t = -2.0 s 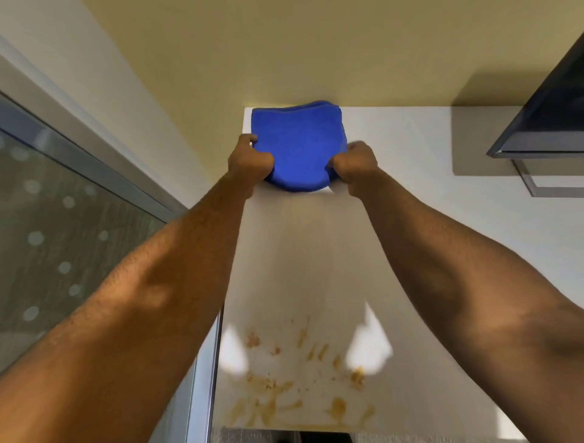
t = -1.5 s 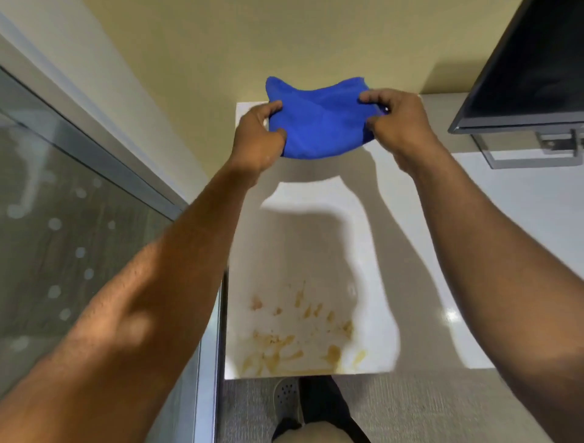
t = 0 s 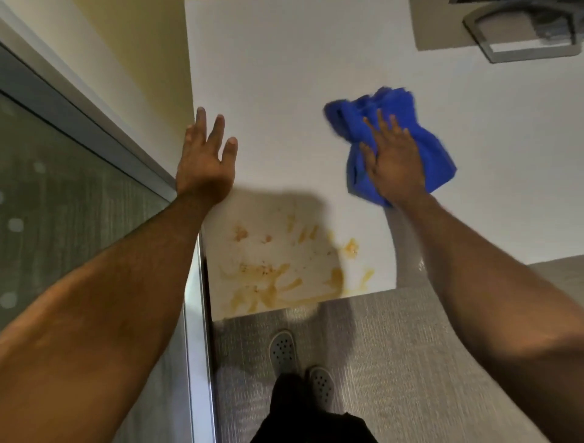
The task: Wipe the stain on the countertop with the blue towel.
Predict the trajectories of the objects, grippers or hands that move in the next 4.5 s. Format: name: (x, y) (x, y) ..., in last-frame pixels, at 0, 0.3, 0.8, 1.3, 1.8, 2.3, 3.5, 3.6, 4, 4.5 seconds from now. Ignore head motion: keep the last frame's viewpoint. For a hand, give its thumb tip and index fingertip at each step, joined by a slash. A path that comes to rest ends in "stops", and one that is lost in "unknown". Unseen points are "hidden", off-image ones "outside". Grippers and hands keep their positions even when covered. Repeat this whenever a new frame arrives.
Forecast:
blue towel: (392, 146) (442, 200) (444, 213) (420, 255) (361, 285) (328, 262) (267, 306) (290, 283) (233, 227) (227, 316)
right hand: (359, 154)/(363, 128) (414, 195)/(418, 168) (414, 204)/(419, 175) (393, 256)/(394, 222) (347, 292)/(341, 255) (302, 269)/(298, 235) (258, 317)/(239, 287) (273, 279)/(260, 250) (195, 230)/(197, 216) (185, 333)/(211, 325)

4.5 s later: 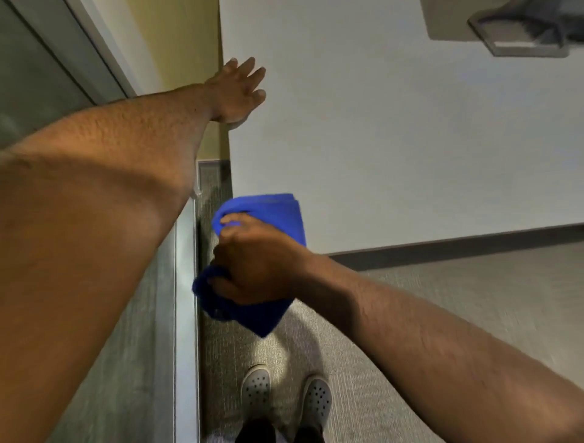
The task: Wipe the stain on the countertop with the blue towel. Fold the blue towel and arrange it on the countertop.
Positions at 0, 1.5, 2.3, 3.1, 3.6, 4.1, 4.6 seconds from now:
blue towel: (255, 258) (487, 257) (287, 246) (411, 157) (385, 171) (346, 171) (344, 169)
left hand: (250, 95)/(255, 85) (271, 111)/(248, 84) (272, 113)/(249, 83) (272, 111)/(251, 83) (269, 109)/(251, 81) (263, 107)/(252, 82) (297, 156)/(276, 169)
right hand: (209, 273)/(235, 272) (506, 261)/(487, 243) (258, 262)/(298, 244) (385, 158)/(410, 123) (369, 155)/(394, 134) (319, 165)/(341, 138) (391, 157)/(406, 153)

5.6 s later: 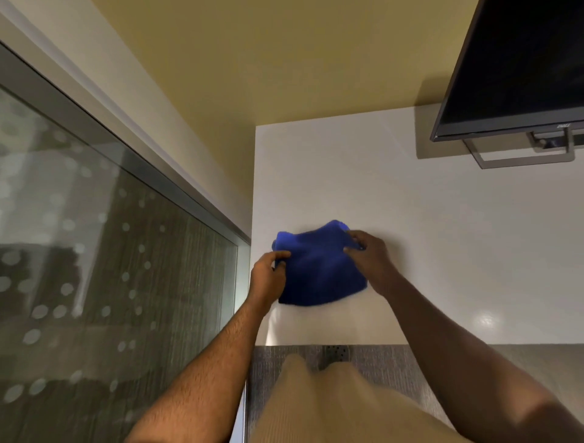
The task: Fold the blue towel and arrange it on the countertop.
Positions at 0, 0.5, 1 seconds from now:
blue towel: (318, 265) (294, 157) (291, 145)
left hand: (281, 263)/(290, 255) (270, 164)/(266, 143) (276, 158)/(265, 140)
right hand: (347, 250)/(341, 235) (315, 147)/(318, 124) (316, 148)/(316, 118)

